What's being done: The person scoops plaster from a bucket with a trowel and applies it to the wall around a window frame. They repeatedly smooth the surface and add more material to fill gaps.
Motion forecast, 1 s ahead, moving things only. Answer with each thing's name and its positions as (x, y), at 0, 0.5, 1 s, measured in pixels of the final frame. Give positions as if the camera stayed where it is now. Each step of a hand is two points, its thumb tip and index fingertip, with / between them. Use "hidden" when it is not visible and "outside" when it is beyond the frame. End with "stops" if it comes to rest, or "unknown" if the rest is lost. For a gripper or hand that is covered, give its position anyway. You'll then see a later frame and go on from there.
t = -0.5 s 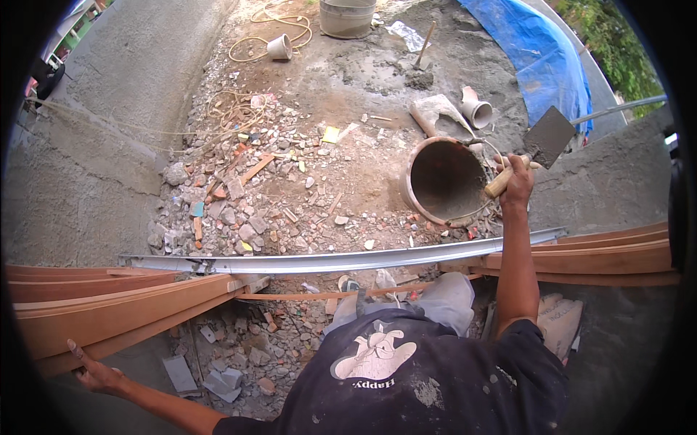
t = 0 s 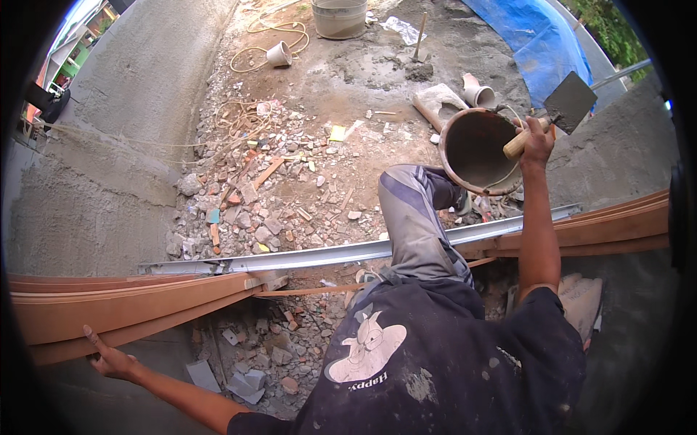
round plaster bucket with wire handle: (482, 151) (417, 156) (388, 144)
metal trowel with wooden handle: (555, 114) (458, 111) (416, 123)
left hand: (85, 325)/(89, 334) (92, 329)/(94, 356) (95, 353)/(105, 393)
right hand: (528, 117)/(530, 118) (442, 119)/(442, 121) (410, 139)/(411, 141)

